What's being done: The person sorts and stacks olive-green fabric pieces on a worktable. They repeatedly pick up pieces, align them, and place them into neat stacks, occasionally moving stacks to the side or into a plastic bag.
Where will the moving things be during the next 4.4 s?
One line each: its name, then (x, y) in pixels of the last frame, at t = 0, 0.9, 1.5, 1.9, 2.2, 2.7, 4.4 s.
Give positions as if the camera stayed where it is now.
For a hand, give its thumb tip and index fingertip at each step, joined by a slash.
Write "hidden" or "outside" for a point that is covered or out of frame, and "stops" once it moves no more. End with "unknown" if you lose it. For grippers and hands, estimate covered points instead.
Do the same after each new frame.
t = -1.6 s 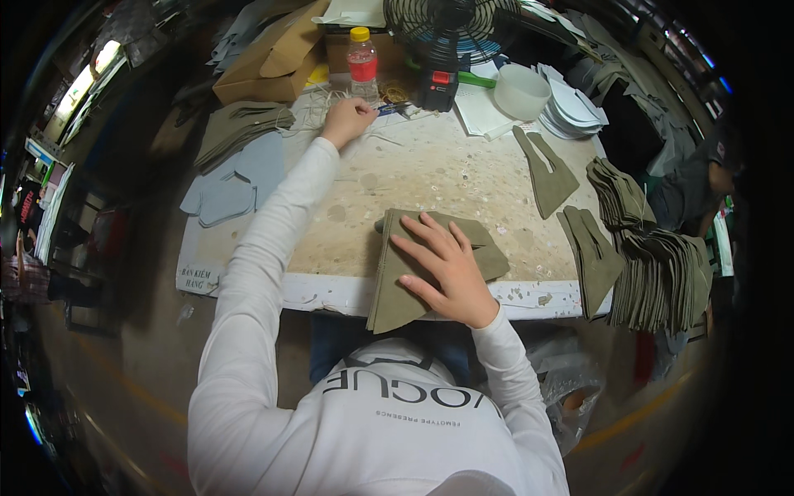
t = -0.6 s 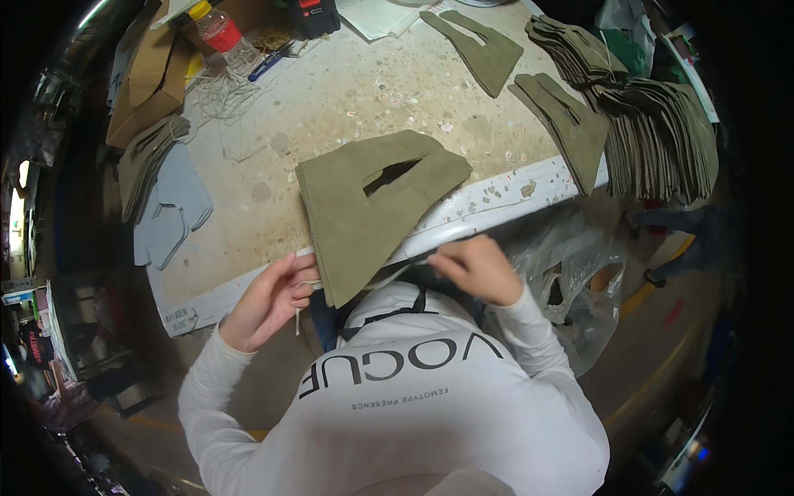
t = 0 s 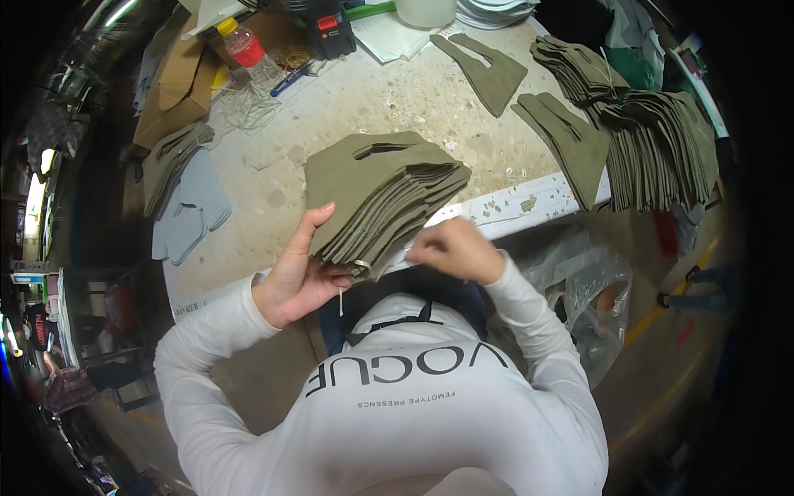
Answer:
stack of olive slotted fabric pieces: (378, 198) (389, 220) (413, 191) stops
white tying string: (354, 275) (428, 159) (345, 217) (331, 186) (346, 184) (350, 206) hidden
left hand: (325, 200)/(362, 226) (367, 263)/(378, 254) (328, 229)/(328, 227) (380, 198)/(375, 192) (339, 205)/(337, 198) (361, 202)/(367, 204) (349, 202)/(355, 200)
right hand: (409, 259)/(417, 256) (432, 163)/(430, 169) (416, 141)/(430, 148) (326, 194)/(347, 179) (351, 218)/(361, 211) (348, 213)/(358, 215) (344, 199)/(349, 196)

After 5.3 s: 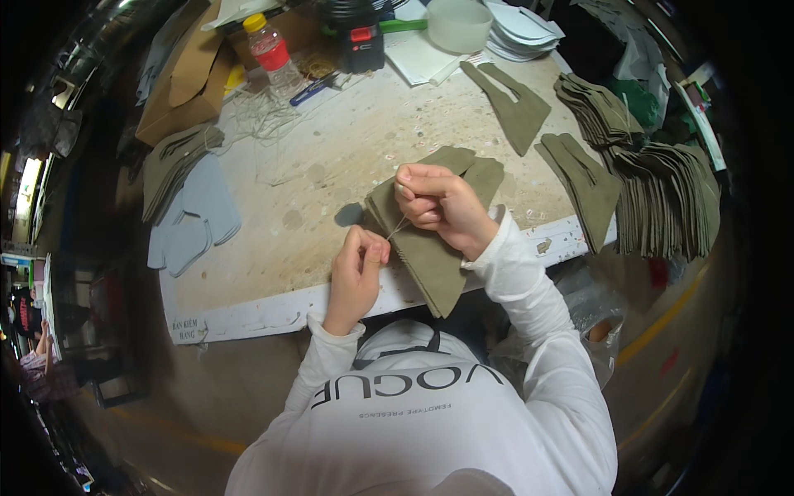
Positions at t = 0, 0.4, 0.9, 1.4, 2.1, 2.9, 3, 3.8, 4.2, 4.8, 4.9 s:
stack of olive slotted fabric pieces: (428, 242) (428, 242) (428, 242) (428, 242) (428, 242) (428, 242) (428, 242) (428, 242) (428, 242) (446, 235) (455, 257)
white tying string: (397, 228) (369, 222) (367, 241) (371, 212) (382, 235) (384, 229) (385, 229) (389, 233) (393, 230) (417, 245) (439, 293)
left hand: (376, 240)/(373, 254) (372, 226)/(372, 214) (373, 239)/(378, 241) (372, 232)/(379, 229) (377, 237)/(382, 239) (373, 232)/(372, 230) (363, 232)/(360, 231) (382, 238)/(380, 241) (376, 249)/(378, 249) (411, 226)/(391, 209) (424, 269)/(406, 247)
right hand: (401, 175)/(411, 195) (372, 213)/(371, 230) (375, 234)/(383, 246) (382, 212)/(363, 163) (393, 236)/(394, 229) (399, 236)/(407, 229) (401, 235)/(407, 228) (408, 223)/(416, 219) (402, 219)/(407, 217) (469, 301)/(437, 306) (476, 307)/(441, 296)

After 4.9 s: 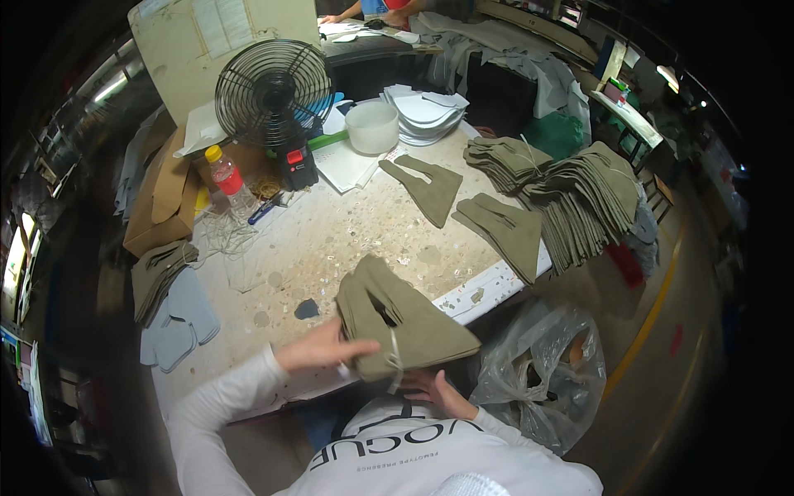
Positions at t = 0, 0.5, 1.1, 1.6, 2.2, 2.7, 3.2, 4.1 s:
stack of olive slotted fabric pieces: (397, 325) (449, 284) (511, 92) (520, 135) (515, 148) stops
white tying string: (395, 360) (475, 288) (547, 71) hidden hidden hidden hidden hidden
left hand: (374, 341)/(360, 329) (330, 390)/(266, 306) (455, 456)/(518, 430) (484, 487)/(517, 454) (306, 315)/(302, 282) (402, 326)/(417, 321) stops
right hand: (433, 365)/(403, 366) (492, 289)/(480, 281) (560, 80)/(542, 80) (551, 137)/(540, 139) (523, 334)/(512, 337) (489, 340)/(496, 326) (516, 387)/(534, 373) (532, 369)/(559, 346)

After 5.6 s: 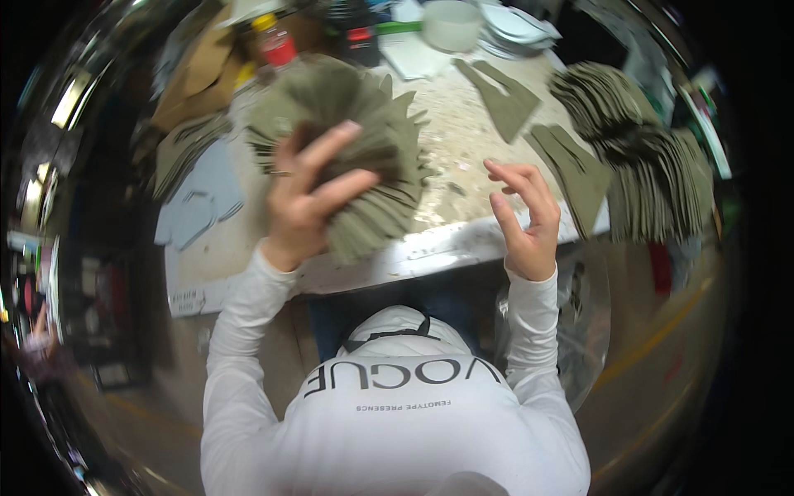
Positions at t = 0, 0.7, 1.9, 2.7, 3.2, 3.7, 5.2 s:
stack of small olive fabric pieces: (329, 112) (329, 164) (342, 170) (326, 179) (320, 179) (329, 176) (423, 104)
white tying string: hidden (329, 198) (332, 201) (342, 244) (237, 113) hidden hidden
white tying strip: hidden hidden hidden (328, 191) (328, 191) (330, 176) (422, 86)
left hand: (358, 203)/(366, 172) (316, 201)/(313, 180) (323, 209)/(318, 192) (328, 267)/(324, 268) (224, 103)/(225, 107) (264, 159)/(260, 149) (430, 155)/(437, 110)
right hand: (494, 198)/(490, 165) (360, 201)/(350, 180) (397, 93)/(393, 80) (349, 189)/(330, 160) (348, 192)/(332, 168) (348, 173)/(349, 149) (421, 86)/(428, 83)

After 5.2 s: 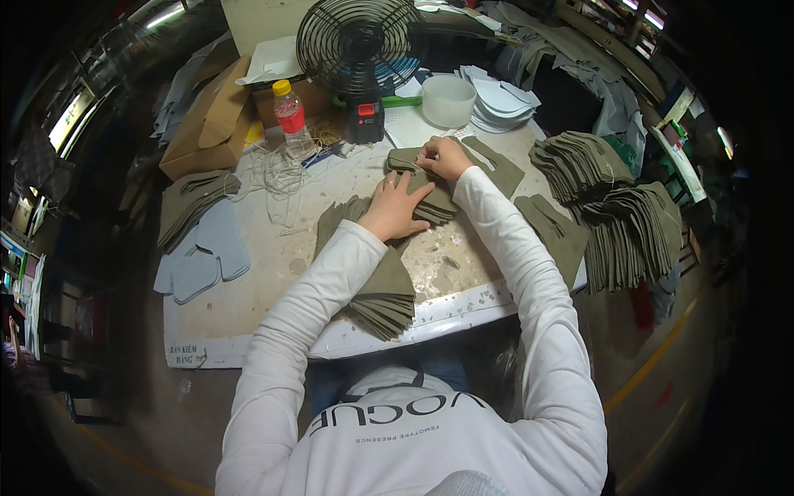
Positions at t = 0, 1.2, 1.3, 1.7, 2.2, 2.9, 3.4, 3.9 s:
stack of small olive fabric pieces: (422, 180) (419, 185) (419, 185) (411, 180) (416, 179) (476, 169) (479, 168) (459, 170)
stack of small olive fabric pieces: hidden hidden hidden hidden (392, 191) (419, 183) (422, 181) (267, 170)
white tying strip: (419, 161) (303, 159) (269, 159) hidden hidden hidden hidden hidden
left hand: (425, 227)/(432, 185) (300, 152)/(297, 161) (276, 160)/(272, 165) (338, 158)/(336, 154) (377, 177)/(378, 183) (396, 192)/(378, 188) (419, 177)/(412, 174) (267, 154)/(256, 147)
right hand: (419, 161)/(424, 158) (425, 134)/(424, 127) (422, 169)/(423, 156) (417, 186)/(422, 174) (406, 206)/(411, 183) (475, 167)/(488, 169) (471, 167)/(484, 164) (462, 158)/(457, 154)

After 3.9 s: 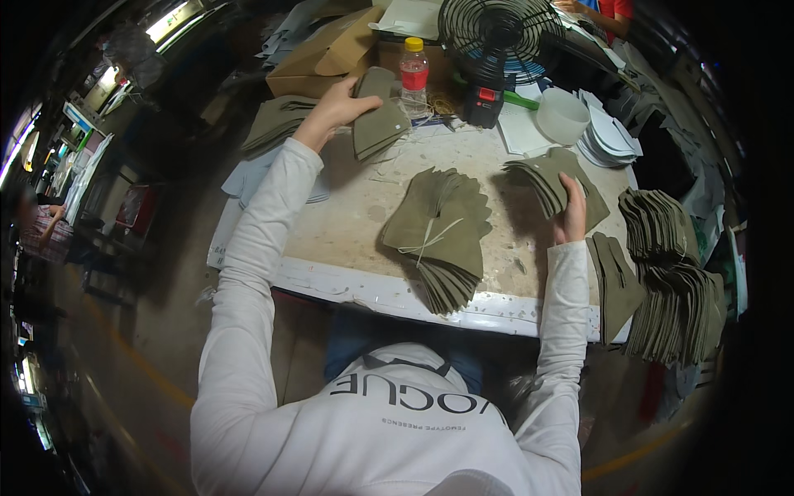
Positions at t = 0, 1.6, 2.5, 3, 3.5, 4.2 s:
stack of large olive fabric pieces: (439, 236) (430, 233) (413, 242) (425, 236) (435, 231) (498, 216)
stack of large olive fabric pieces: hidden hidden hidden (390, 290) (398, 288) (314, 251)
stack of small olive fabric pieces: (556, 184) (412, 137) stops
stack of small olive fabric pieces: (378, 114) (356, 146) stops
white tying string: (426, 243) (420, 234) (451, 127) (480, 158) stops
left hand: (383, 99)/(373, 90) (417, 260)/(415, 246) (390, 267)/(382, 235) (396, 263)/(386, 226) (407, 251)/(398, 223) (273, 242)/(302, 231)
right hand: (561, 174)/(557, 168) (446, 243)/(450, 232) (491, 85)/(491, 86) (413, 263)/(424, 220) (430, 267)/(436, 229) (542, 218)/(536, 191)

